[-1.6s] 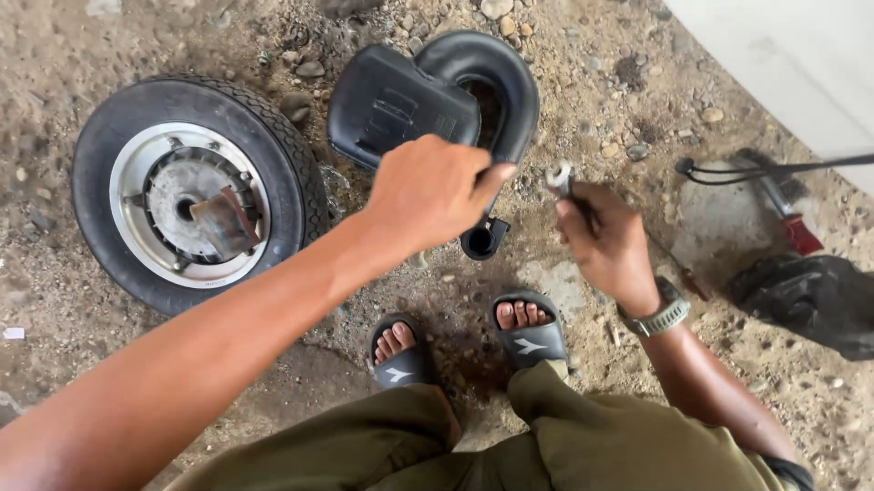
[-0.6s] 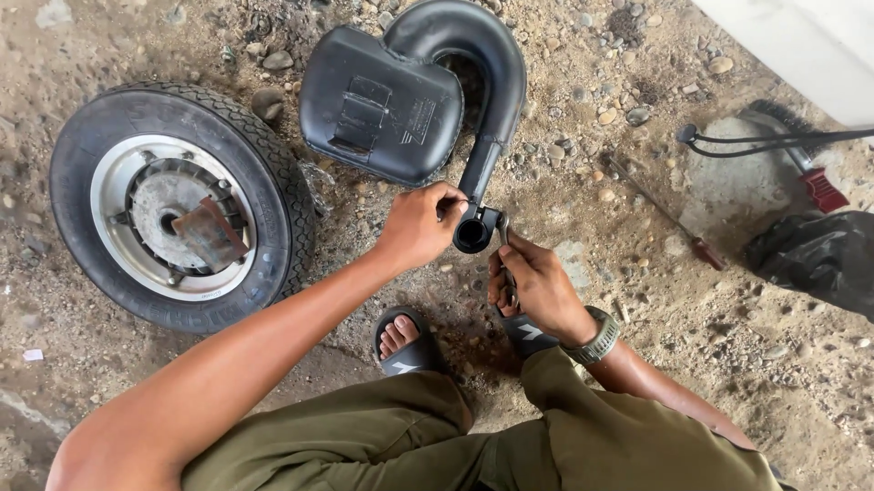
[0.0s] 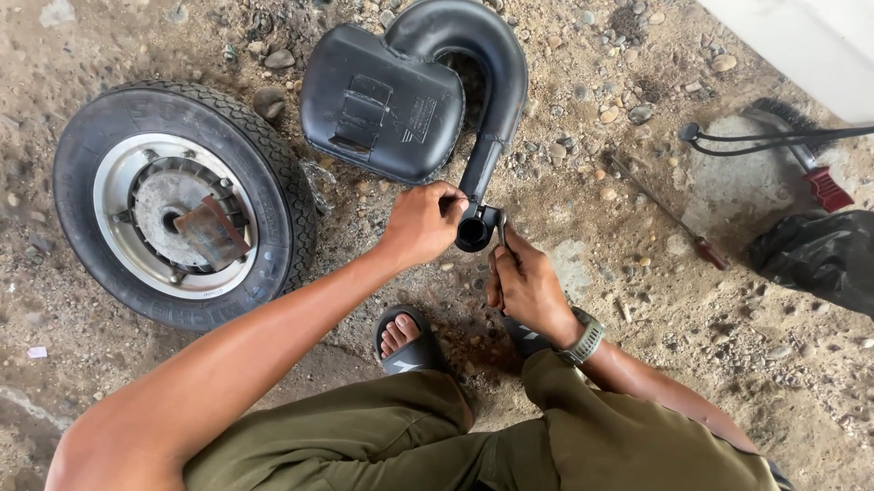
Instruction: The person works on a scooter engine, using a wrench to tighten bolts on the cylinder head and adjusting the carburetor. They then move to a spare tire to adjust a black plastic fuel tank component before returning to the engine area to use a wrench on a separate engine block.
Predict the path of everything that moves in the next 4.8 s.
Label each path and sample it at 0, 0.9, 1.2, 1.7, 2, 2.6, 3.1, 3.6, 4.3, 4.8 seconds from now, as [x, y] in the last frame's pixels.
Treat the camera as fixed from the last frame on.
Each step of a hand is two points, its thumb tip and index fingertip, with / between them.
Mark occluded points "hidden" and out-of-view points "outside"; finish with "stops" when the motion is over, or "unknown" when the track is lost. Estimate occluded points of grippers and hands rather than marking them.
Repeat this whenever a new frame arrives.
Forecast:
left hand: [466, 209]/[465, 206] [460, 209]/[464, 204] [465, 209]/[462, 205] [470, 215]/[464, 197] [475, 215]/[464, 196] [487, 231]/[465, 207] [477, 212]/[468, 219] [467, 196]/[467, 210] [469, 198]/[465, 210] [476, 205]/[467, 214]
right hand: [499, 251]/[483, 247] [497, 256]/[502, 223] [496, 259]/[502, 224] [498, 251]/[493, 222] [502, 245]/[492, 271] [516, 238]/[510, 263] [505, 256]/[497, 236] [497, 251]/[503, 216] [502, 251]/[482, 265] [505, 255]/[497, 233]

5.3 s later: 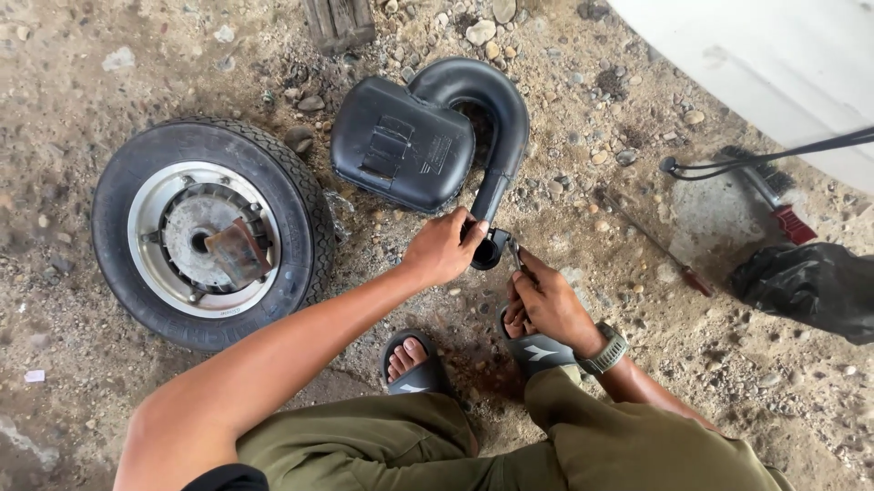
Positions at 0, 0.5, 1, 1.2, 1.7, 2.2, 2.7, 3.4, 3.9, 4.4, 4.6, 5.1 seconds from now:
short steel wrench: [519, 262] [548, 235] [547, 236] [550, 237] [586, 253] hidden hidden hidden hidden hidden hidden hidden
left hand: [489, 229]/[474, 236] [467, 225]/[452, 230] [460, 211]/[446, 216] [458, 210]/[446, 218] [490, 161]/[492, 230] unknown
right hand: [517, 275]/[515, 254] [550, 253]/[549, 224] [554, 255]/[554, 238] [557, 249]/[559, 237] [552, 234]/[535, 243] unknown

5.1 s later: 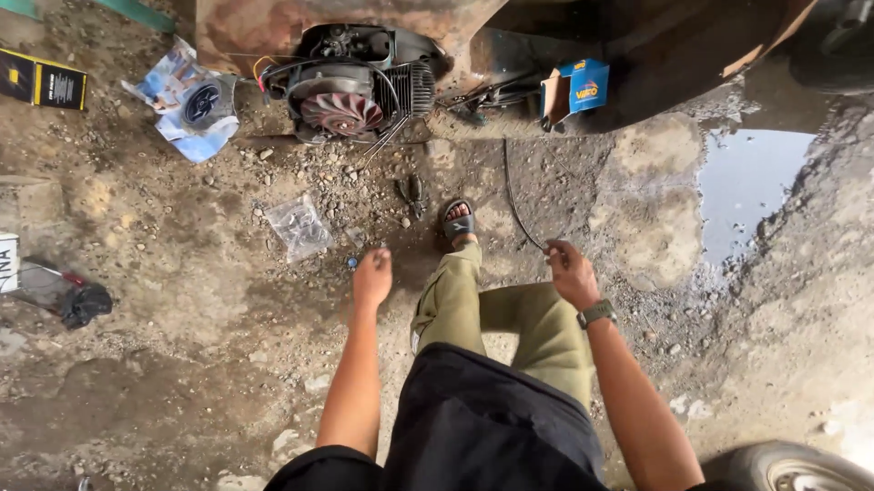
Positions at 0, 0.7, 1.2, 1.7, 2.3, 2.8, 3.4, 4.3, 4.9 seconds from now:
left hand: [386, 251]/[385, 251] [502, 178]/[498, 180] [507, 157]/[499, 148] [516, 152]/[510, 143] [516, 157]/[509, 145] stops
right hand: [552, 252]/[544, 244] [542, 144]/[538, 140] [513, 121]/[503, 109] [508, 126]/[497, 108] [508, 122]/[498, 104] [504, 119]/[495, 104] [504, 117]/[494, 104] stops

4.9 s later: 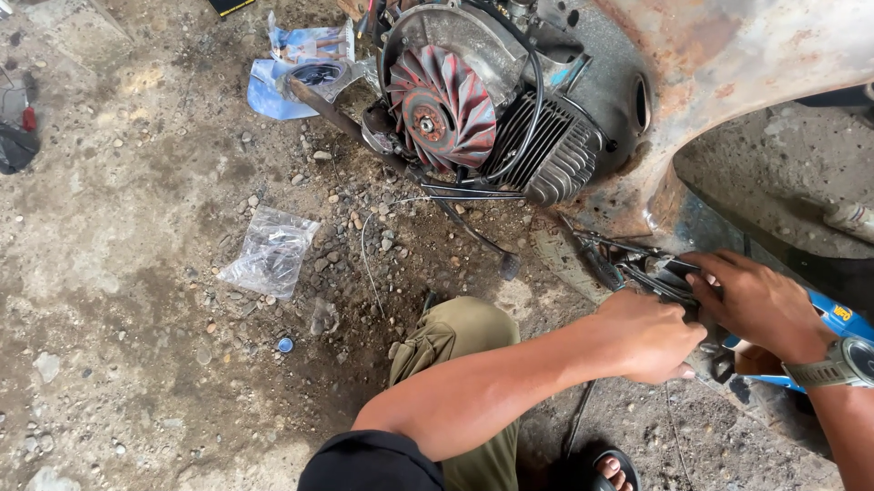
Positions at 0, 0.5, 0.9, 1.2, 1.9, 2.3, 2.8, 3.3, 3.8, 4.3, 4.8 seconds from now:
slim silver open-end wrench: hidden hidden hidden hidden hidden hidden hidden hidden hidden [658, 289] [690, 289]
left hand: [688, 373]/[681, 340] [687, 380]/[675, 350] [673, 360]/[668, 332] [665, 282]/[667, 257] [660, 250]/[664, 226] [661, 247]/[667, 225] [675, 232]/[678, 213] [674, 226]/[675, 209] [676, 229]/[678, 213] stops
right hand: [693, 284]/[682, 255] [698, 283]/[686, 254] [722, 294]/[710, 276] [742, 311]/[749, 302] [785, 322]/[765, 305] [771, 306]/[753, 294] [715, 301]/[705, 293] [681, 308]/[697, 308] [695, 294]/[687, 297] [683, 300]/[690, 308] [729, 287]/[726, 291]

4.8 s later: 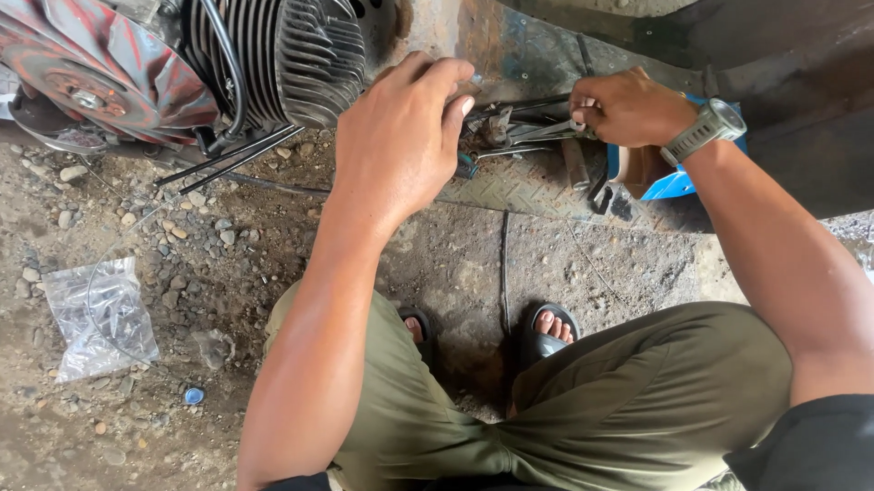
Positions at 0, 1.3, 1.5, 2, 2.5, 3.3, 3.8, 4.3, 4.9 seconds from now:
slim silver open-end wrench: [544, 132] [562, 106] [556, 116] [555, 123] [573, 122] [542, 146] stops
blue VIFO cardboard box: [669, 164] [669, 164] [669, 164] [669, 164] [669, 164] [669, 164] [674, 154] [732, 141] [687, 123]
left hand: [464, 98]/[466, 75] [464, 93]/[469, 72] [463, 93]/[469, 73] [465, 96]/[472, 74] [466, 96]/[470, 73] [448, 77]/[458, 61] [453, 82]/[462, 63] [465, 88]/[479, 69] [486, 100]/[488, 80]
right hand: [578, 111]/[578, 116] [602, 74]/[594, 71] [593, 79]/[587, 75] [594, 77]/[586, 78] [595, 87]/[588, 90] [582, 112]/[569, 119] [607, 114]/[596, 115] [719, 64]/[721, 85] [576, 156]/[570, 160]

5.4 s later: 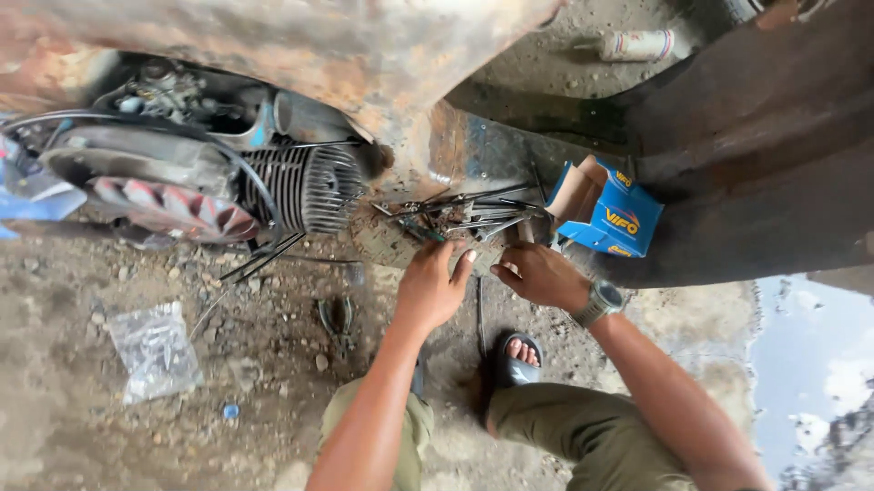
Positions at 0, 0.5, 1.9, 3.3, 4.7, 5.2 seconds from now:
left hand: [471, 257]/[462, 247] [345, 386]/[357, 374] outside outside outside outside
right hand: [500, 271]/[504, 268] [541, 379]/[525, 349] outside outside outside outside

